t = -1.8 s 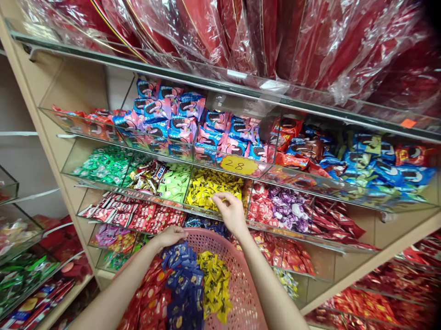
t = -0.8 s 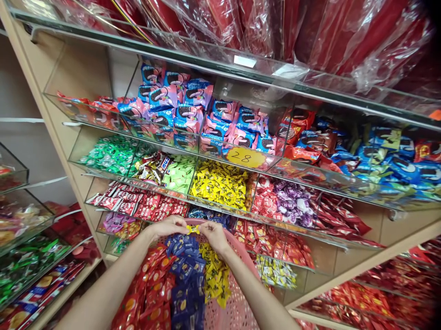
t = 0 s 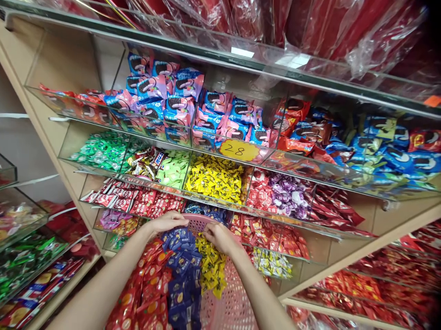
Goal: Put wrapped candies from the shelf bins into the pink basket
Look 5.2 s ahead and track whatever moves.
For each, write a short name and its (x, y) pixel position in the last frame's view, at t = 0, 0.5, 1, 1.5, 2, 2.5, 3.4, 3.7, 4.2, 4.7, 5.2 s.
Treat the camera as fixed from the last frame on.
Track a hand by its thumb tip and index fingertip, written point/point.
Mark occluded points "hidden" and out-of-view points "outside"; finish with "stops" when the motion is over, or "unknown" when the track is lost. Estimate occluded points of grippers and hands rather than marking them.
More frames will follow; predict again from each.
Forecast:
pink plastic basket: (187, 277) (191, 276) (191, 274) (192, 268) (193, 267) (186, 274) (184, 275) (184, 276) (184, 278) (188, 281) (188, 282)
yellow wrapped candy: (202, 236) (217, 238) hidden hidden hidden hidden hidden hidden hidden hidden hidden
yellow wrapped candy: hidden hidden hidden hidden (223, 177) (190, 225) (191, 225) (191, 223) (191, 222) (214, 229) (220, 243)
right hand: (208, 232)/(208, 236) (220, 238)/(220, 241) (219, 246)/(220, 247) (212, 184)/(214, 182) (219, 174)/(218, 177) (195, 219)/(195, 223) (196, 221)/(197, 224) (197, 223)/(196, 228) (196, 222)/(196, 227) (218, 229)/(217, 234) (225, 243)/(224, 248)

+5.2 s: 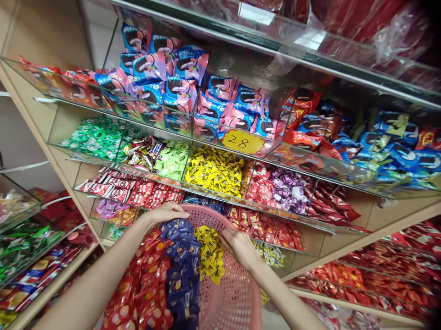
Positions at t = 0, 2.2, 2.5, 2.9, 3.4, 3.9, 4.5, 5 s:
pink plastic basket: (186, 272) (187, 268) (190, 260) (192, 253) (192, 252) (192, 254) (186, 263) (185, 266)
yellow wrapped candy: hidden hidden hidden hidden hidden (226, 168) (191, 212) (189, 214)
left hand: (188, 216)/(184, 221) (189, 214)/(185, 219) (188, 214)/(181, 220) (188, 214)/(182, 220) (187, 214)/(179, 220) (187, 213)/(182, 219) (179, 217)/(184, 218) (185, 220)/(181, 222)
right hand: (223, 236)/(222, 240) (215, 267)/(213, 269) (211, 219)/(216, 220) (217, 172)/(216, 167) (213, 171)/(213, 171) (223, 165)/(221, 167) (198, 214)/(199, 216) (194, 215)/(196, 216)

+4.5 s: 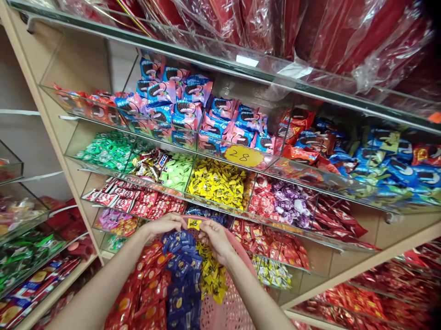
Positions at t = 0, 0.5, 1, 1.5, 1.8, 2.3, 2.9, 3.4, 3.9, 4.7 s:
pink plastic basket: (187, 278) (187, 281) (188, 282) (188, 285) (190, 287) (189, 291) (193, 271) (193, 259) (194, 256) (189, 270)
yellow wrapped candy: (194, 224) (192, 226) (192, 227) (192, 228) (212, 219) (230, 261) hidden hidden hidden hidden
yellow wrapped candy: hidden hidden hidden hidden hidden hidden hidden hidden (227, 176) (197, 221)
left hand: (182, 228)/(187, 230) (188, 231)/(184, 234) (189, 232)/(183, 233) (188, 234)/(183, 236) (190, 231)/(188, 232) (192, 229)/(188, 233) (191, 228)/(185, 233) (192, 225)/(185, 232) (189, 221)/(184, 231) (192, 220)/(190, 228)
right hand: (201, 225)/(202, 227) (197, 226)/(198, 228) (197, 229)/(196, 234) (197, 230)/(197, 236) (217, 222)/(216, 228) (238, 268)/(239, 276) (227, 238)/(228, 239) (227, 183)/(223, 179) (227, 179)/(225, 179) (203, 227)/(203, 230)

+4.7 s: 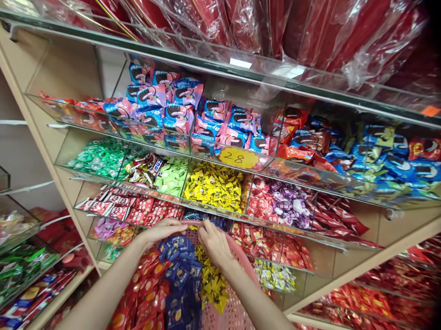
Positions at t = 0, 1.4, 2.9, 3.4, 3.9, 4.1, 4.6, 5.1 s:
pink plastic basket: (186, 280) (185, 294) (186, 287) (187, 293) (191, 276) (194, 275) (196, 273) (196, 264)
yellow wrapped candy: (194, 227) (191, 229) (194, 230) (233, 267) hidden hidden hidden hidden
right hand: (200, 233)/(200, 236) (196, 231)/(195, 237) (200, 226)/(200, 231) (237, 259)/(234, 266) (228, 264)/(225, 265) (226, 265)/(223, 262) (222, 215)/(222, 217) (214, 190)/(213, 190)

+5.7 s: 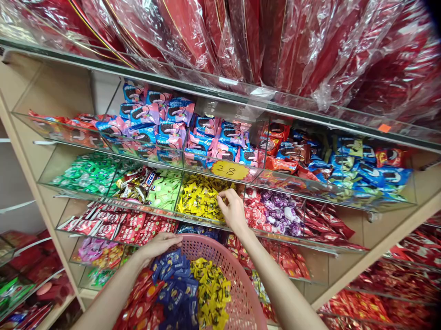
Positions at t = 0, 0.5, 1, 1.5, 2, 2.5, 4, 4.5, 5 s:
pink plastic basket: (192, 287) (183, 305) (183, 308) (183, 314) (185, 300) (181, 317) (182, 325) (176, 321) (173, 312)
yellow wrapped candy: (223, 199) (188, 241) (184, 252) (186, 249) (187, 248) (190, 245) (219, 277) hidden hidden
left hand: (183, 237)/(183, 245) (183, 234)/(184, 244) (184, 246)/(184, 247) (185, 242)/(185, 243) (185, 243)/(185, 244) (186, 245)/(186, 246) (188, 242)/(186, 245) (179, 244)/(175, 248) (168, 243)/(159, 248)
right hand: (220, 197)/(218, 199) (193, 245)/(195, 249) (189, 250)/(191, 254) (193, 248)/(193, 252) (191, 249)/(192, 255) (195, 247)/(195, 252) (226, 279)/(223, 279) unknown

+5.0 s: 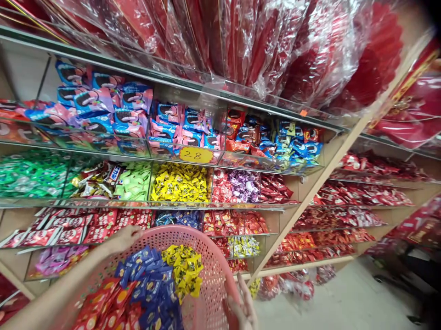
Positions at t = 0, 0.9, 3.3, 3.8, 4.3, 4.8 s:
pink plastic basket: (160, 285) (145, 298) (168, 290) (178, 284) (177, 291) (173, 299)
yellow wrapped candy: hidden hidden hidden hidden (187, 189) (175, 240)
left hand: (147, 233)/(139, 239) (136, 243)/(125, 253) (161, 237)/(160, 240) (168, 232)/(167, 236) stops
right hand: (234, 294)/(242, 275) (226, 313)/(224, 274) unknown

